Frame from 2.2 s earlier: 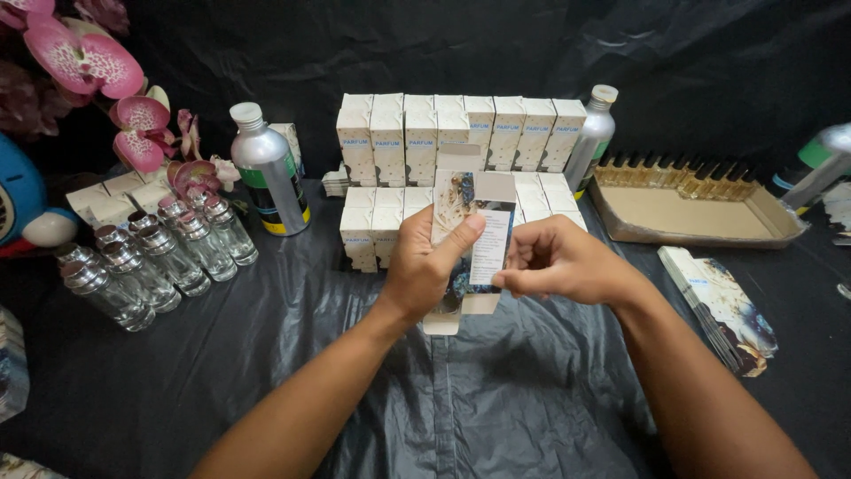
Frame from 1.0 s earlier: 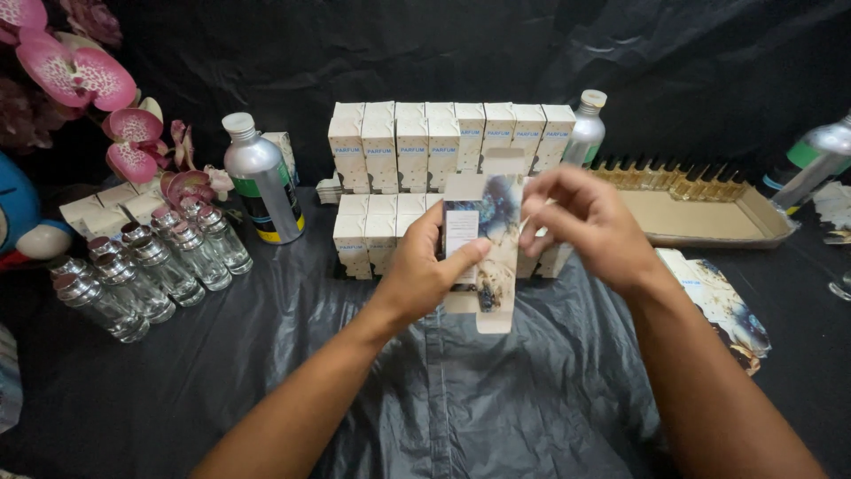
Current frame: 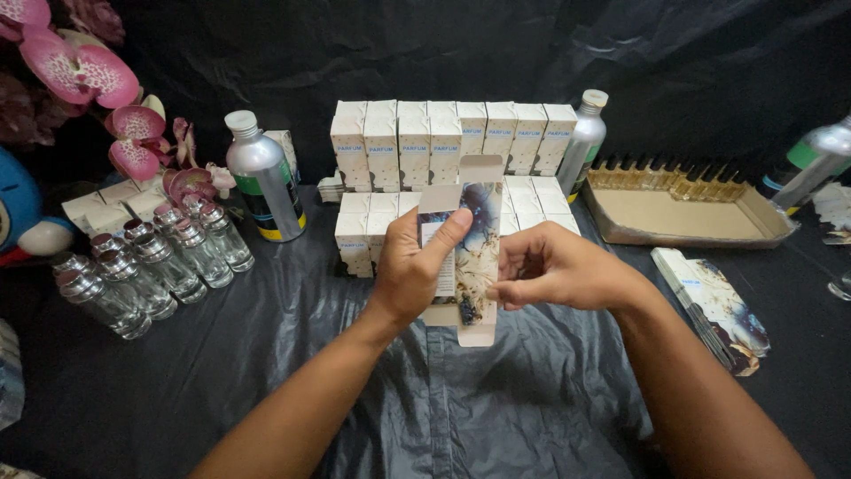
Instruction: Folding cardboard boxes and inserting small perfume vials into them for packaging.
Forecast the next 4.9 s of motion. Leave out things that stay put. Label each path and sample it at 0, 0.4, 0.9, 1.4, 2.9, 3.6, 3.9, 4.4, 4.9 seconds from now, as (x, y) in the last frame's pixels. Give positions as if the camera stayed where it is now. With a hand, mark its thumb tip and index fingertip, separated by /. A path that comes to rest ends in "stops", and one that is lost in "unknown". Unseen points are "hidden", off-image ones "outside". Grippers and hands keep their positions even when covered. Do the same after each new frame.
printed cardboard perfume box: (463, 253) (468, 258) (465, 255) (470, 261) (474, 250) (504, 264) (512, 282) (516, 291) (517, 294)
left hand: (467, 198)/(468, 229) (476, 207)/(478, 235) (474, 203)/(473, 234) (479, 210)/(480, 242) (494, 242)/(476, 207) (536, 309)/(498, 233) (545, 323)/(508, 242) (545, 334)/(511, 256) (546, 335)/(517, 259)
right hand: (491, 301)/(490, 295) (498, 235)/(499, 245) (493, 304)/(498, 302) (493, 261)/(505, 267) (489, 269)/(489, 269) (555, 169)/(525, 187) (520, 203)/(515, 198) (527, 224)/(517, 205) (525, 226)/(512, 203)

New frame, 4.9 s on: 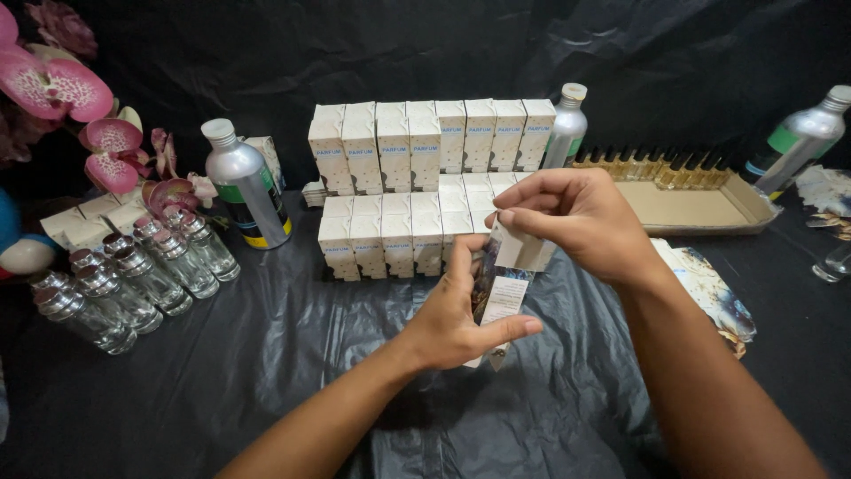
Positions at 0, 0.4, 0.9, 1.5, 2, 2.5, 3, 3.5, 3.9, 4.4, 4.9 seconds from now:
left hand: (533, 331)/(502, 256) (534, 330)/(501, 257) (535, 329)/(501, 257) (533, 330)/(502, 258) (534, 332)/(501, 262) (535, 332)/(504, 263) (534, 330)/(504, 261) (535, 330)/(504, 262) (534, 331)/(504, 263) (530, 322)/(508, 259) (522, 313)/(513, 255)
right hand: (508, 223)/(494, 201) (508, 225)/(496, 200) (529, 225)/(497, 196) (519, 229)/(491, 199) (508, 224)/(485, 197) (511, 220)/(490, 193) (529, 231)/(487, 198) (514, 226)/(487, 198) (516, 226)/(486, 199) (515, 235)/(492, 195) (519, 213)/(512, 183)

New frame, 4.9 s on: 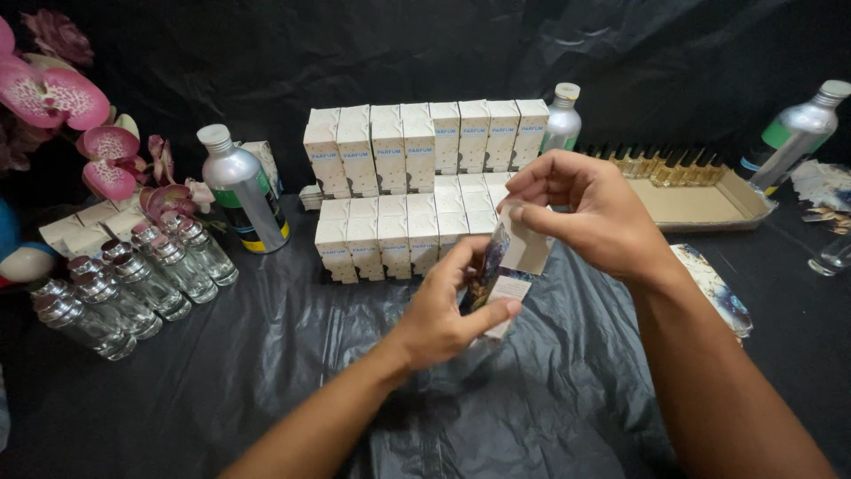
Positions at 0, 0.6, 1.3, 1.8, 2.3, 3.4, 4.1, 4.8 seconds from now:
printed cardboard perfume box: (503, 282) (483, 261) (486, 278) (482, 278) (481, 278) (529, 248) (608, 244) (622, 238)
left hand: (518, 314)/(508, 255) (498, 274)/(464, 193) (502, 276)/(493, 232) (494, 274)/(464, 229) (497, 275)/(466, 223) (537, 305)/(523, 249) (620, 277)/(594, 241) (634, 263)/(613, 237)
right hand: (513, 214)/(505, 184) (515, 227)/(496, 209) (503, 203)/(493, 194) (497, 224)/(490, 219) (494, 239)/(489, 234) (522, 261)/(525, 155) (683, 168)/(684, 165) (658, 173)/(652, 156)

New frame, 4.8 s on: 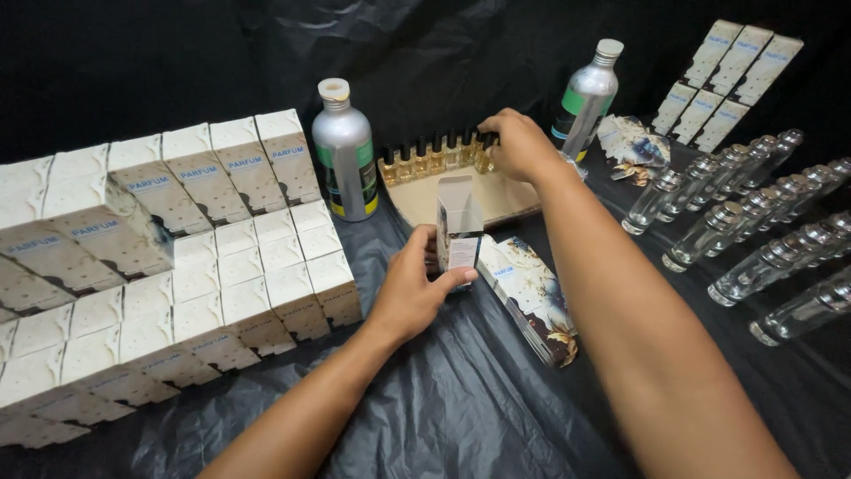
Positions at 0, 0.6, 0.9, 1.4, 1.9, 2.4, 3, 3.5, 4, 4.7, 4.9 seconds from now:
printed cardboard perfume box: (460, 242) (460, 251) (410, 301) (254, 387) (250, 394) (251, 390) (253, 390) (204, 428) (219, 424) (214, 427) (211, 427)
small yellow perfume vial with black cap: (484, 154) (475, 118) (355, 132) outside outside hidden hidden hidden hidden hidden hidden
left hand: (477, 271)/(451, 242) (475, 292)/(455, 251) (429, 346)/(408, 300) (281, 420)/(251, 369) (275, 434)/(236, 374) (276, 428)/(237, 372) (275, 426)/(237, 372) (247, 435)/(155, 358) (231, 424)/(178, 373) stops
right hand: (492, 148)/(482, 130) (489, 101)/(475, 96) (398, 92)/(387, 83) (182, 341)/(170, 340) (193, 411)/(187, 388) (216, 410)/(188, 354) (223, 409)/(207, 365) (189, 359)/(222, 344) (256, 414)/(220, 376) (210, 394)/(209, 379) (203, 403)/(187, 327)

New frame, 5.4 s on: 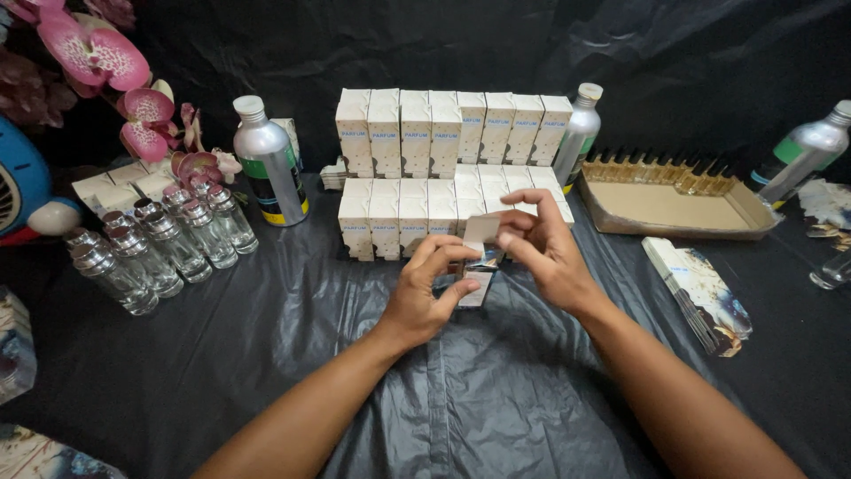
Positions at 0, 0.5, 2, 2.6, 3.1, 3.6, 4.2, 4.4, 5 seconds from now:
right hand: (504, 237)/(504, 201) (490, 218)/(478, 214) (481, 224)/(467, 214) (478, 224)/(468, 214) (467, 221)/(466, 211) (471, 226)/(470, 203) (475, 225)/(470, 200) (469, 223)/(471, 201) (467, 225)/(470, 203)

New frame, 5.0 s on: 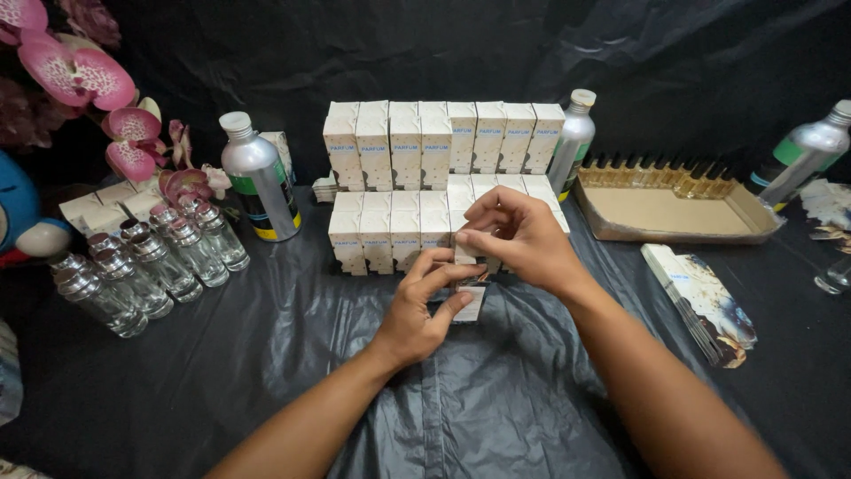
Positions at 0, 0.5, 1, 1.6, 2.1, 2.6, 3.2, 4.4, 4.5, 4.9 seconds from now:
printed cardboard perfume box: (468, 290) (469, 291) (469, 290) (469, 288) (468, 289) (468, 288) (466, 287) (478, 282) (479, 284) (489, 234)
left hand: (469, 291)/(482, 268) (470, 293)/(481, 269) (470, 291)/(481, 267) (470, 291)/(456, 269) (470, 292)/(454, 271) (471, 290)/(451, 265) (468, 289)/(461, 264) (473, 300)/(462, 252) (472, 299)/(465, 251) (469, 249)/(460, 215)
right hand: (462, 238)/(463, 215) (470, 240)/(465, 220) (488, 239)/(468, 229) (475, 271)/(470, 263) (477, 276)/(472, 269) (476, 274)/(471, 267) (474, 271)/(468, 267) (491, 292)/(477, 258) (491, 293)/(480, 261) (507, 239)/(498, 207)

